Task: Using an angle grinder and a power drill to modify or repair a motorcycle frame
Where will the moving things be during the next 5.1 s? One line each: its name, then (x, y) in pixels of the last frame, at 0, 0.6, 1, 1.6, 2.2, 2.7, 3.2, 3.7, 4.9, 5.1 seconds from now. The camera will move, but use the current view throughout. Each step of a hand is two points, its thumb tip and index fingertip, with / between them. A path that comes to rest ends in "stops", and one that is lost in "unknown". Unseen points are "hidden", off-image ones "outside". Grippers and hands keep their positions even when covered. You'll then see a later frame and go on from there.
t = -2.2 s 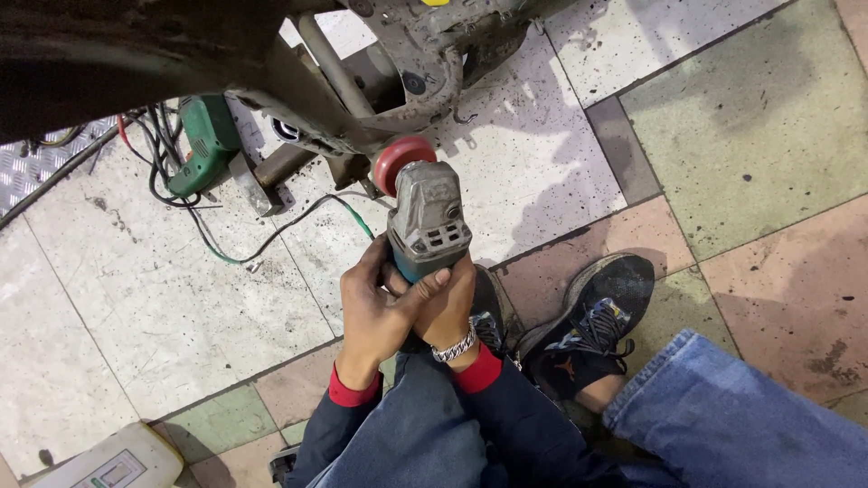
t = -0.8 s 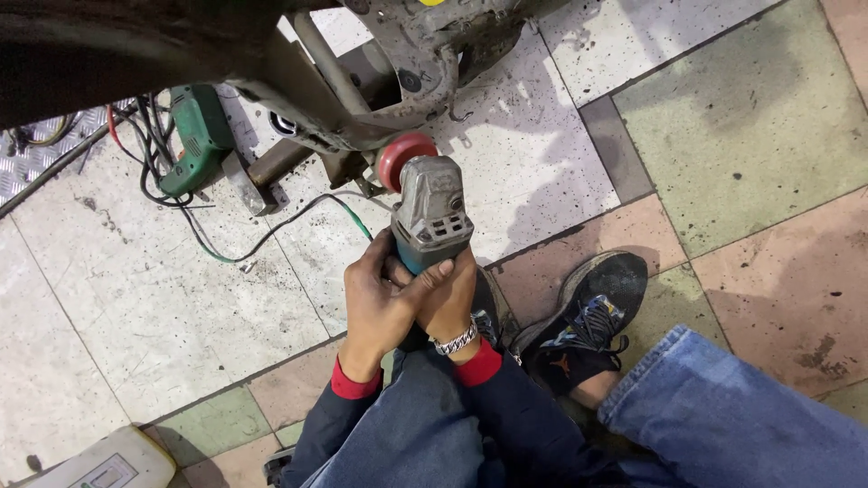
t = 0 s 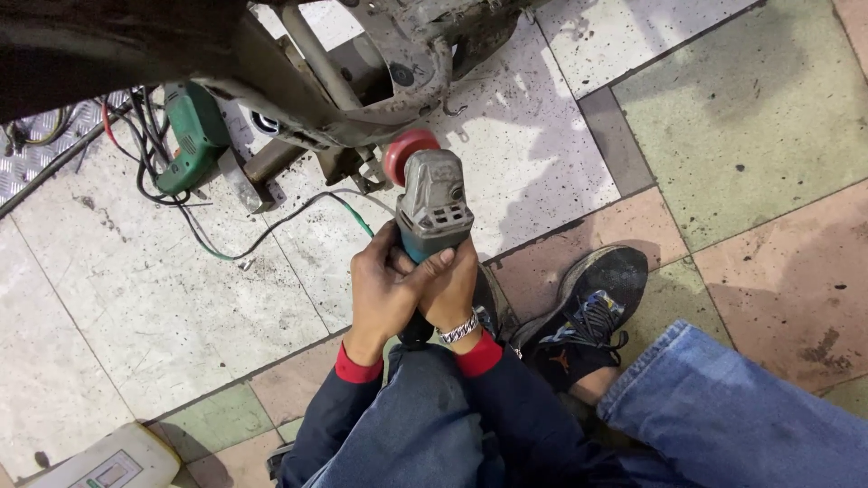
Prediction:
right hand: (410, 242)/(430, 211) (411, 240)/(431, 208) (419, 240)/(436, 211) (426, 244)/(433, 228) (429, 236)/(438, 220) (429, 235)/(434, 219) (436, 235)/(430, 221) (417, 238)/(431, 211) (404, 237)/(429, 208) (407, 236)/(429, 207)

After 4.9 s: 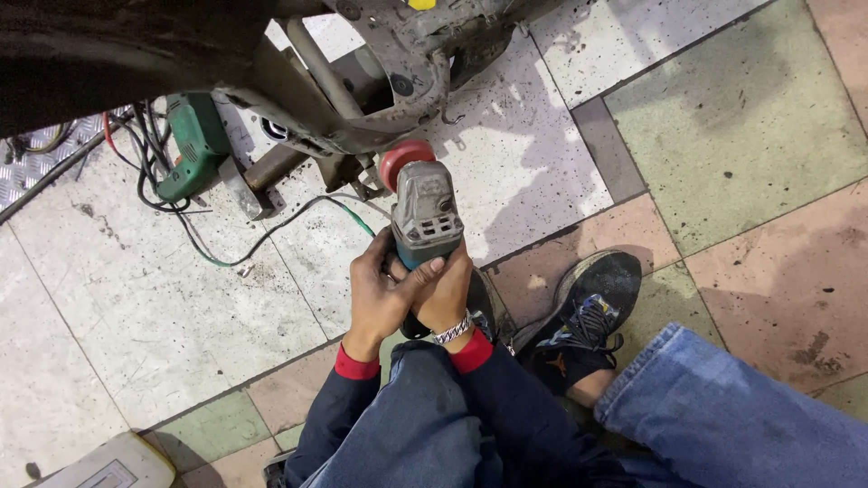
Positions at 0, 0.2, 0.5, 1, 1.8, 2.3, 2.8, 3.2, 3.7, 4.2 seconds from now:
left hand: (454, 256)/(421, 242) (454, 258)/(422, 239) (455, 255)/(423, 238) (455, 260)/(424, 237) (445, 264)/(422, 228) (444, 263)/(421, 225) (442, 264)/(418, 226) (441, 264)/(418, 226) (436, 264)/(415, 234) (467, 272)/(444, 236)
right hand: (404, 241)/(428, 212) (407, 239)/(428, 212) (412, 235)/(427, 211) (407, 245)/(430, 218) (407, 241)/(423, 226) (395, 242)/(424, 227) (399, 242)/(424, 224) (400, 240)/(421, 222) (385, 247)/(417, 229) (416, 269)/(448, 233)

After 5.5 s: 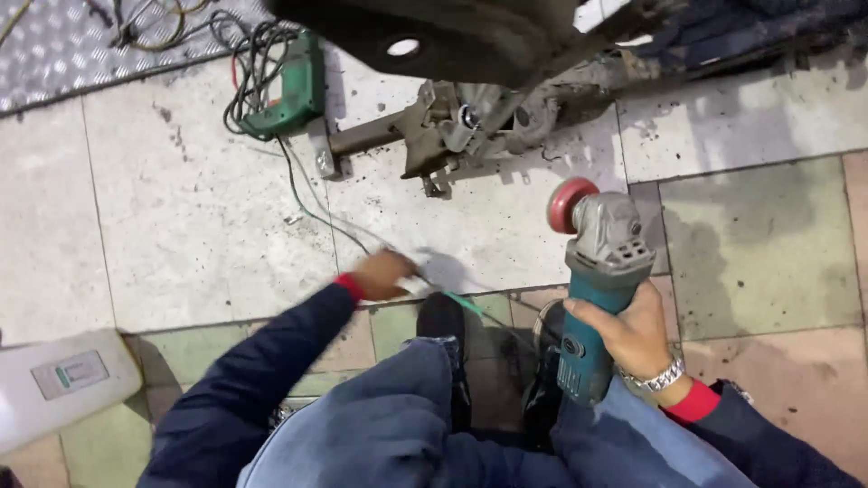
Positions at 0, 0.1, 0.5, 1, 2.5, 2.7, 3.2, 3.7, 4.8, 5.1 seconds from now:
teal angle grinder with red wire brush: (602, 278) (594, 285) (553, 282) (554, 289) (553, 227) (554, 225) (555, 223) (559, 222) (553, 224) (546, 223)
black power cord with green and red tape: (404, 278) (334, 252) (300, 262) (366, 313) (349, 272) stops
green power drill: (298, 87) (298, 87) (328, 87) (360, 99) stops
left hand: (408, 297)/(406, 274) (348, 264)/(346, 248) (361, 345)/(364, 351) (397, 315)/(378, 303) (590, 260)/(560, 255) (596, 260)/(560, 262) (598, 259)/(558, 263) (595, 256)/(560, 261) (594, 255)/(559, 252) (590, 251)/(560, 248)
right hand: (564, 307)/(585, 270) (553, 311)/(575, 272) (524, 314)/(545, 269) (525, 315)/(548, 273) (534, 264)/(569, 232) (535, 262)/(567, 231) (538, 260)/(567, 233) (538, 260)/(570, 234) (532, 262)/(567, 227) (531, 261)/(564, 224)

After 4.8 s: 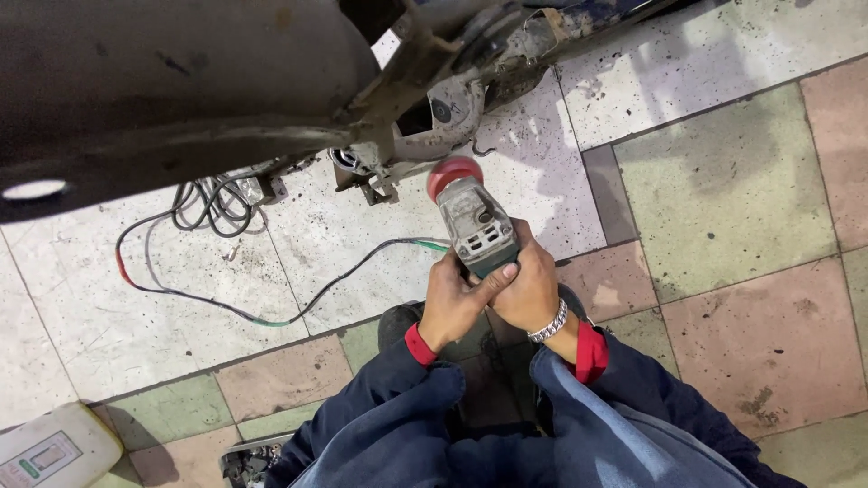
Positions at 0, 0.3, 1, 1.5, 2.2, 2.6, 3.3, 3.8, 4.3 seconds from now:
left hand: (519, 262)/(490, 257) (513, 259)/(489, 255) (508, 259)/(486, 255) (511, 259)/(486, 256) (510, 260)/(487, 253) (509, 257)/(486, 251) (508, 262)/(486, 247) (505, 263)/(481, 242) (512, 263)/(490, 250)

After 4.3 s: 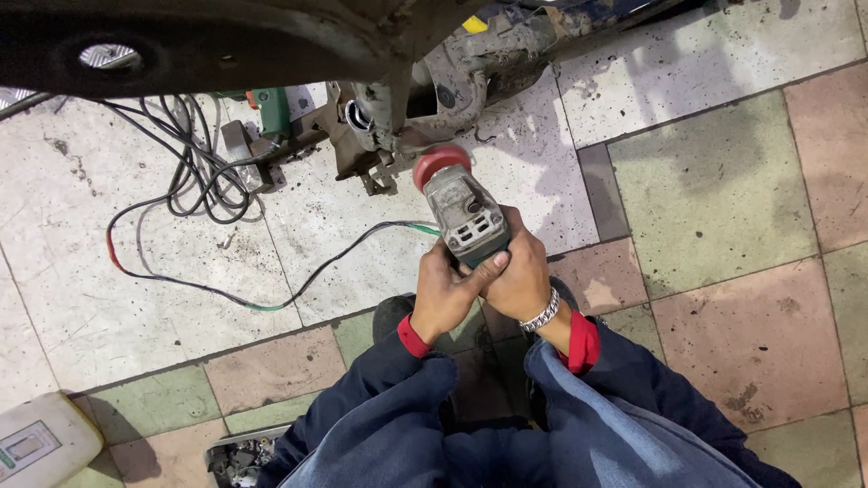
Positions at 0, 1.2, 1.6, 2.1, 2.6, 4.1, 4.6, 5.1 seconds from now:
teal angle grinder with red wire brush: (468, 220) (460, 219) (425, 221) (423, 222) (422, 213) (752, 43) (685, 50) (664, 148)
black power cord with green and red tape: (267, 308) (267, 308) (267, 308) (267, 308) (267, 308) (415, 273) (454, 373) (552, 361)
left hand: (507, 254)/(485, 243) (500, 257)/(476, 242) (473, 264)/(430, 251) (456, 266)/(406, 241) (463, 255)/(408, 240) (410, 283)/(406, 272) (468, 368)/(456, 370) (537, 433)/(513, 439)
right hand: (456, 263)/(485, 219) (451, 262)/(478, 217) (412, 270)/(439, 215) (401, 270)/(411, 228) (403, 270)/(414, 221) (711, 93)/(718, 62) (667, 84)/(655, 63) (651, 187)/(637, 153)

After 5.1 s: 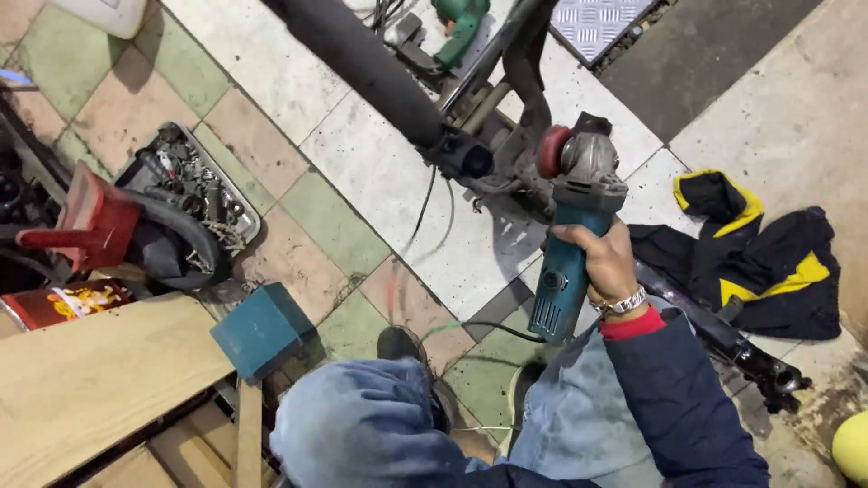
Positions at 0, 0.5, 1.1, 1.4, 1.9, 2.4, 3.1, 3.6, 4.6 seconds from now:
teal angle grinder with red wire brush: (580, 220) (595, 244) (545, 228) (552, 226) (541, 227) (536, 217) (522, 183) (516, 185) (514, 170)
black power cord with green and red tape: (396, 291) (339, 272) stops
left hand: (337, 307)/(322, 296) (496, 271)/(495, 255) (579, 229)/(534, 233) (586, 224)/(538, 230) (558, 226)/(522, 226) (550, 218)/(516, 206) (538, 192)/(500, 172) (536, 193)/(487, 171) (530, 198)/(498, 168)
right hand: (547, 226)/(569, 211) (556, 238)/(586, 231) (534, 242)/(531, 243) (536, 235)/(535, 242) (526, 231)/(526, 236) (527, 224)/(531, 224) (523, 184)/(525, 191) (522, 195)/(521, 195) (521, 190)/(535, 160)

